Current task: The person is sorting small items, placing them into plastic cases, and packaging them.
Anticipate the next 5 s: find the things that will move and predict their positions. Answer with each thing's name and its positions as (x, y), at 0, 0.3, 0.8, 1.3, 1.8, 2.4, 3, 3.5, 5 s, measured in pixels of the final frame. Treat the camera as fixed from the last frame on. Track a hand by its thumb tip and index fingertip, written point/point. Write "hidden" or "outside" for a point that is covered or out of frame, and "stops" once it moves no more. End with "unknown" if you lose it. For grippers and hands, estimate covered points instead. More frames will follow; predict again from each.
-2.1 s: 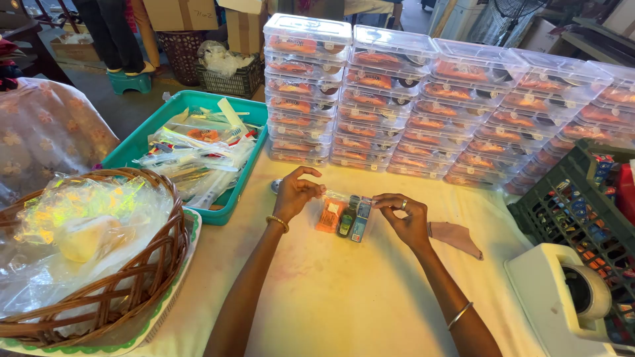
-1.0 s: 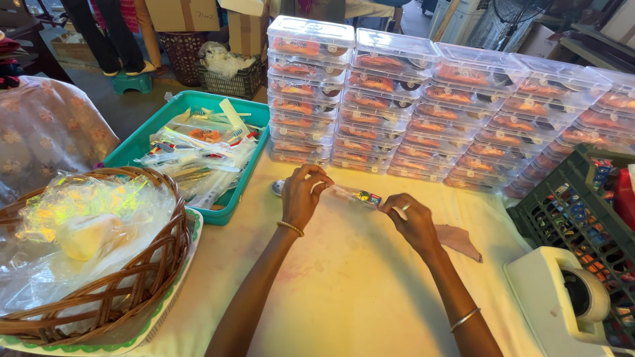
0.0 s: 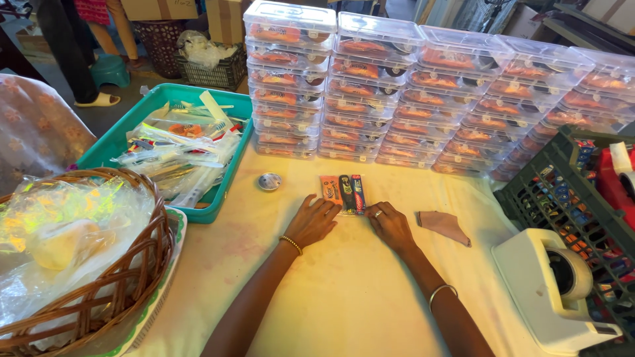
clear pouch of toiletries: (342, 195) (343, 196) (343, 197) (358, 208) stops
left hand: (335, 224)/(339, 207) (322, 218)/(328, 214) (319, 219)/(319, 213) (316, 219)/(314, 221) (316, 230)/(311, 232) (325, 229)/(322, 224) (328, 229)/(326, 224) (328, 231)/(327, 224) (338, 211)/(320, 185)
right hand: (370, 216)/(368, 214) (369, 216)/(368, 212) (372, 221)/(369, 216) (400, 252)/(392, 241) outside outside outside outside (405, 193)/(424, 170)

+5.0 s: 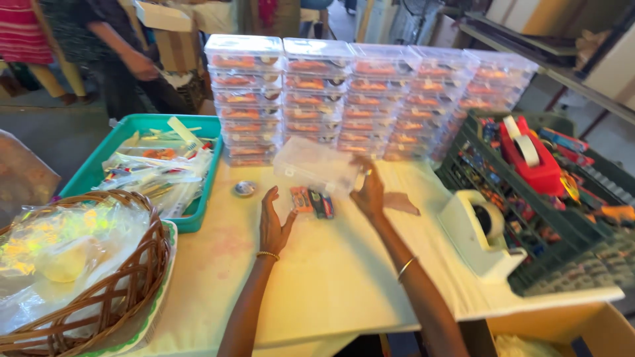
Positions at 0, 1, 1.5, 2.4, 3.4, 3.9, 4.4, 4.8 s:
clear hinged plastic case: (317, 167) (305, 196) (306, 198) (309, 228) (312, 214) (306, 208) (284, 189) (283, 185)
left hand: (293, 207)/(275, 188) (289, 209)/(273, 183) (288, 211)/(274, 182) (282, 206)/(285, 203) (267, 200)/(277, 194) (267, 196)/(280, 187) (242, 200)/(253, 186) (245, 202)/(253, 186)
right hand: (346, 183)/(355, 162) (322, 221)/(329, 193) (345, 198)/(341, 185) (346, 217)/(335, 188) (355, 190)/(342, 195) (380, 188)/(352, 191) (299, 251)/(296, 224) (329, 228)/(340, 224)

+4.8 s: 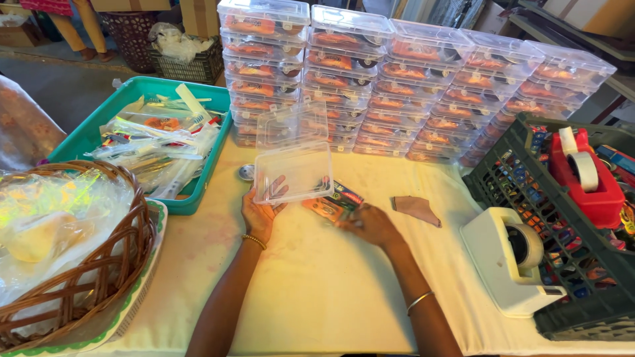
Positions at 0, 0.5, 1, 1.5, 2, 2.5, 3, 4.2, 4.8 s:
clear pouch of toiletries: (333, 202) (343, 206) (342, 205) (384, 193) (352, 185) (330, 205) (335, 208) (332, 207) (330, 211)
clear hinged plastic case: (294, 174) (305, 178) (305, 181) (319, 198) (333, 209) (331, 209) (332, 210) (332, 213) (336, 215)
left hand: (251, 187)/(261, 170) (264, 191)/(271, 174) (266, 191)/(272, 175) (286, 197)/(276, 178) (304, 210)/(299, 203) (297, 195)/(295, 202) (326, 210)/(328, 192) (309, 213)/(315, 207) (302, 204)/(303, 203)
right hand: (338, 228)/(350, 223) (367, 205)/(381, 215) (360, 209)/(363, 215) (403, 188)/(401, 193) (381, 188)/(382, 190) (356, 200)/(357, 204) (352, 201)/(353, 205) (357, 229)/(345, 197) (356, 233)/(345, 198)

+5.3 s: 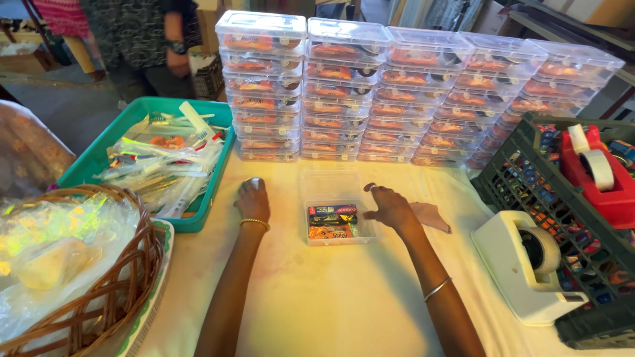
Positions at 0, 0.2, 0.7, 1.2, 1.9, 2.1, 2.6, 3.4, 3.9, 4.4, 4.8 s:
clear pouch of toiletries: (332, 222) (332, 222) (332, 222) (332, 222) (332, 222) (332, 222) (332, 222) (332, 222) (332, 222) (319, 221) (314, 216)
clear hinged plastic case: (339, 222) (339, 222) (339, 222) (330, 227) (329, 224) (329, 226) (327, 223) (330, 221) (331, 220) (331, 219) (326, 215)
small round silver tin: (255, 183) (255, 183) (304, 178) (353, 235) (353, 229) (353, 230) (353, 225) (353, 221) (353, 221) (352, 220) hidden
left hand: (262, 200)/(258, 182) (260, 201)/(251, 181) (290, 180)/(292, 179) (341, 240)/(338, 237) (356, 254)/(354, 226) (359, 256)/(355, 229) (355, 247)/(352, 220) (283, 197)/(280, 186) (306, 217)/(291, 195) (310, 220)/(300, 202) (305, 214)/(292, 190)
right hand: (362, 222)/(363, 191) (364, 221)/(369, 193) (364, 221)/(374, 206) (359, 201)/(368, 205) (357, 200)/(367, 197) (360, 201)/(366, 193) (356, 198)/(359, 186) (349, 216)/(348, 201) (352, 234)/(347, 207) (353, 233)/(349, 210) (343, 236)/(336, 206)

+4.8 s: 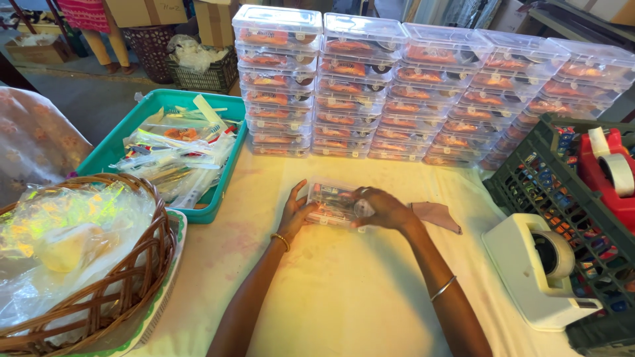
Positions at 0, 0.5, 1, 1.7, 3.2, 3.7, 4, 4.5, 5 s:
clear pouch of toiletries: (329, 205) (327, 190) (324, 121) outside (263, 3) (263, 3) (263, 3) hidden hidden
clear hinged plastic case: (338, 206) (335, 189) (340, 118) outside outside outside outside hidden hidden
left hand: (317, 204)/(305, 180) (300, 192)/(298, 180) (310, 193)/(320, 193) (319, 197)/(329, 202) (325, 204)/(330, 205) (320, 212)/(324, 211) (312, 218)/(317, 217) stops
right hand: (354, 228)/(349, 198) (339, 211)/(331, 192) (351, 152)/(354, 143) (284, 5)/outside (316, 168)/(303, 164) outside outside (634, 246)/outside (632, 268)/outside

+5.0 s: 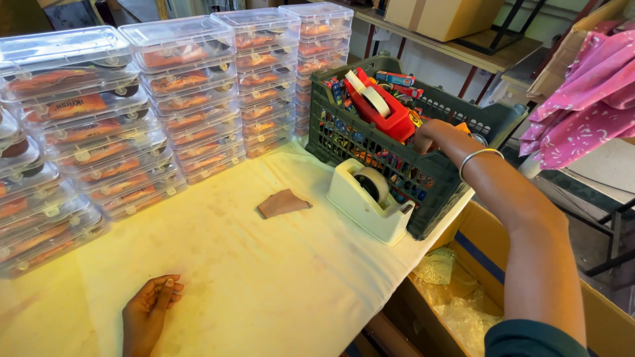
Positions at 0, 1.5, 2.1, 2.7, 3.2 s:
small blue and red toothpaste box: hidden (308, 128) (210, 213) stops
orange soap sachet: hidden (324, 163) (316, 218) stops
left hand: (170, 285)/(176, 279) (177, 282)/(183, 278) (179, 280)/(185, 276) stops
right hand: (415, 159)/(420, 160) (318, 148)/(321, 143) (418, 137)/(427, 133) (415, 111)/(438, 113) (364, 106)/(379, 110)

